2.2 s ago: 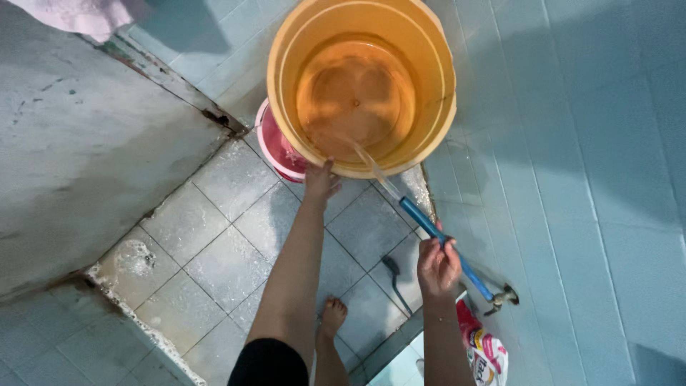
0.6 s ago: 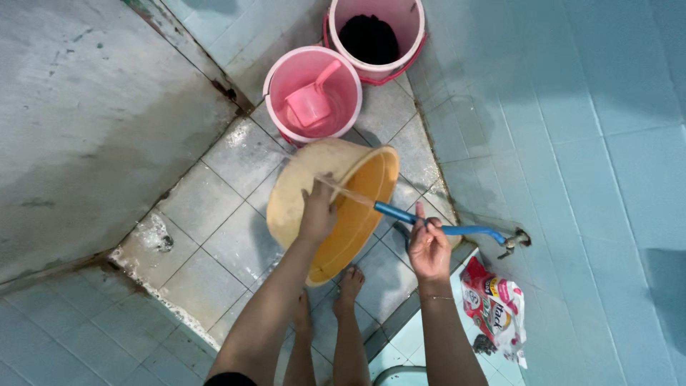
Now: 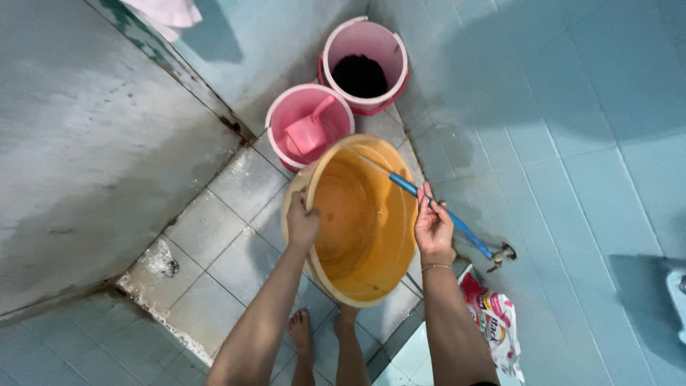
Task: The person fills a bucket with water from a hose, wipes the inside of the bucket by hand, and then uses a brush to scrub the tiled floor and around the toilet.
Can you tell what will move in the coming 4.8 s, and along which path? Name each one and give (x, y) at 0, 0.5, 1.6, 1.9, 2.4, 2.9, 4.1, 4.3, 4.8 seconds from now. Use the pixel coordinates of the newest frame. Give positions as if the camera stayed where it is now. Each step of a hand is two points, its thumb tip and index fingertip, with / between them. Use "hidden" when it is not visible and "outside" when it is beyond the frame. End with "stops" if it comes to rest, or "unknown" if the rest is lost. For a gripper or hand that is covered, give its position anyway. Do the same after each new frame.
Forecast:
yellow plastic basin: (352, 220) (334, 216) (362, 218) (355, 218) (346, 229) (316, 229) (248, 230) (255, 232) (263, 204)
blue water hose: (442, 210) (442, 256) (480, 231) (483, 236) (474, 271) (424, 234) stops
left hand: (313, 209)/(308, 195) (309, 209)/(304, 196) (339, 216)/(334, 204) (337, 218)/(332, 205) (332, 231)/(327, 216) (283, 241)/(276, 231) (212, 252)/(200, 232) (211, 262)/(199, 241) (236, 240)/(225, 225)
right hand: (433, 204)/(441, 204) (421, 250)/(427, 245) (467, 218)/(472, 217) (457, 224)/(463, 221) (421, 279)/(422, 276) (395, 263)/(409, 263) (331, 215)/(326, 194) (347, 180)/(341, 154) (266, 287)/(260, 270)

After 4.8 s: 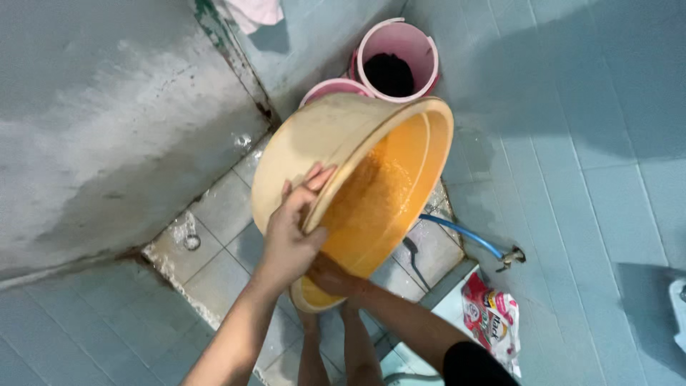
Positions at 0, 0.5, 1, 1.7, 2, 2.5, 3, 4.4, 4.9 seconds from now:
yellow plastic basin: (352, 196) (381, 193) (383, 190) (380, 194) (385, 179) (369, 178) (372, 198) (374, 212) (366, 194)
left hand: (320, 230)/(317, 214) (341, 234)/(338, 217) (338, 235)/(332, 221) (348, 235)/(341, 221) (333, 225)/(331, 207) (279, 210)/(270, 191) (317, 199)/(324, 167) (409, 167)/(386, 152) (414, 245)/(433, 221)
right hand: (303, 289)/(297, 271) (328, 246)/(330, 226) (360, 215)/(368, 196) (335, 249)/(336, 226) (363, 239)/(369, 222) (458, 231)/(448, 227) (469, 276)/(463, 264) (459, 294)/(450, 281) (447, 275)/(439, 264)

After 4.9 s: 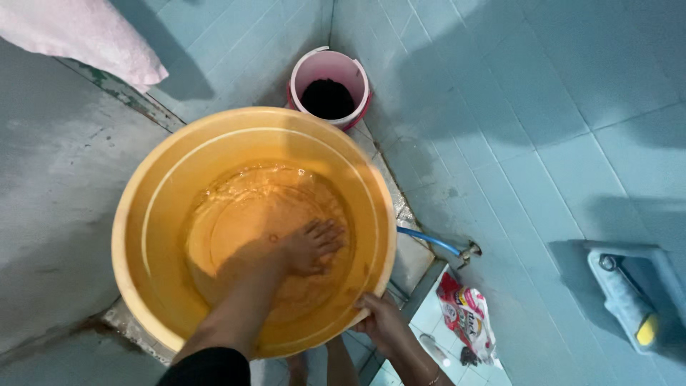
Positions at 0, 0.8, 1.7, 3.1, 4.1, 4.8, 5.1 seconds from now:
yellow plastic basin: (254, 232) (291, 249) (286, 279) (300, 248) (274, 285) (247, 308) (242, 315)
blue water hose: (428, 238) (428, 238) (428, 238) (428, 238) (428, 238) (428, 238) (355, 264)
left hand: (328, 271)/(343, 241) (258, 299)/(253, 268) (240, 272)/(242, 241) (281, 250)/(281, 257) (205, 309)/(208, 316) (204, 366)/(194, 361) (208, 382)/(198, 383)
right hand: (357, 297)/(351, 286) (382, 299)/(385, 284) (387, 338)/(389, 306) (268, 378)/(224, 324) (350, 276)/(341, 236) (350, 284)/(350, 284) (358, 269)/(360, 271)

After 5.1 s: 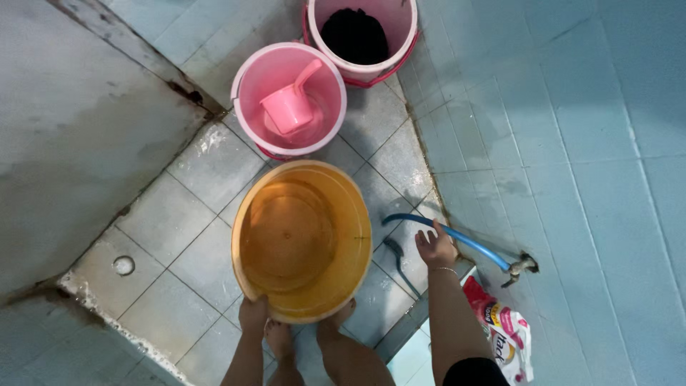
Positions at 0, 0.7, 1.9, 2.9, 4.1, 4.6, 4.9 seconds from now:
yellow plastic basin: (302, 241) (341, 232) (331, 235) stops
blue water hose: (448, 231) (458, 211) (402, 271) (391, 263) (412, 182) (470, 230) (463, 229)
left hand: (264, 294)/(256, 290) (329, 298)/(325, 293) (348, 294)/(349, 276) (346, 277)/(349, 273) (335, 239)/(343, 215) (345, 254)/(346, 241) (348, 260)/(359, 242)
right hand: (435, 222)/(435, 223) (464, 212)/(466, 217) (427, 260)/(428, 260) (411, 249)/(405, 250) (414, 180)/(415, 167) (469, 194)/(470, 180) (459, 197)/(463, 178)

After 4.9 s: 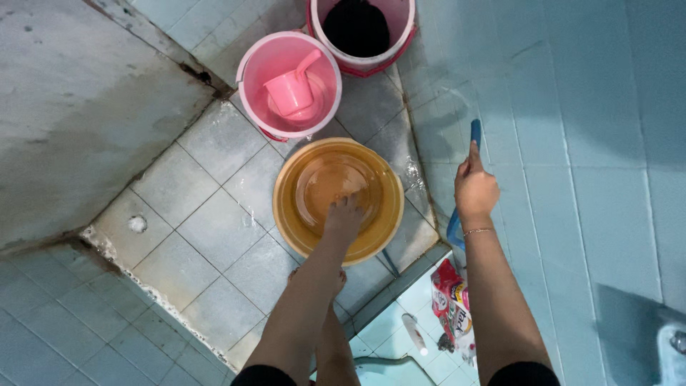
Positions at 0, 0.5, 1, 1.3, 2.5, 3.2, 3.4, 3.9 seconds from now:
blue water hose: (468, 188) (490, 220) (494, 241) (497, 212) (418, 221) (424, 236) (404, 244) (386, 256)
left hand: (355, 222)/(366, 206) (377, 223)/(380, 213) (451, 252)/(461, 230) (463, 237)/(475, 205) (402, 238)/(400, 228) (330, 250)/(326, 240) (330, 248)/(325, 241) (316, 257)/(310, 260)
right hand: (466, 161)/(471, 143) (487, 211)/(484, 202) (487, 235)/(486, 221) (480, 216)/(485, 199) (397, 210)/(390, 188) (406, 226)/(410, 223) (378, 240)/(385, 237) (346, 264)/(356, 257)

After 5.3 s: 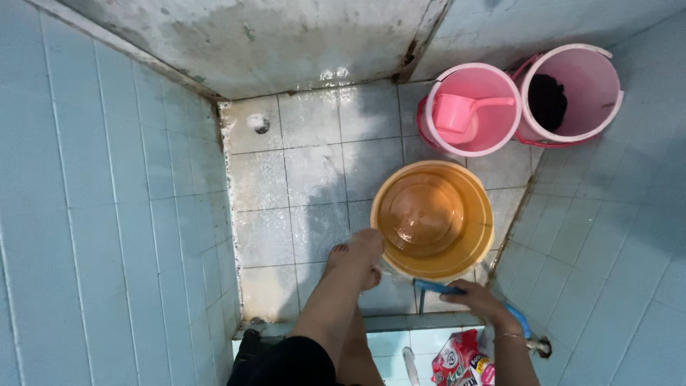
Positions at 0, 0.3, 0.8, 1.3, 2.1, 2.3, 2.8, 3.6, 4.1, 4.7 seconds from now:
blue water hose: (480, 298) (487, 302) (614, 270) outside outside (684, 269) (635, 267) (646, 268) outside outside
dark long-handled scrub brush: (421, 300) (421, 300) (421, 300) (421, 300) (421, 300) (421, 300) (609, 296) (637, 311) outside hidden
left hand: (385, 247)/(380, 248) (408, 255)/(403, 255) (527, 266)/(525, 256) (574, 275)/(584, 265) (620, 319)/(621, 304) (586, 309)/(582, 298) (560, 307)/(564, 299) (597, 280)/(603, 250) (657, 258)/(661, 231) outside
right hand: (443, 298)/(446, 293) (440, 298)/(441, 289) (550, 269)/(550, 258) (586, 282)/(594, 278) (601, 316)/(598, 308) (574, 305)/(559, 309) (559, 294)/(562, 286) (592, 309)/(586, 306) (621, 330)/(628, 324) outside

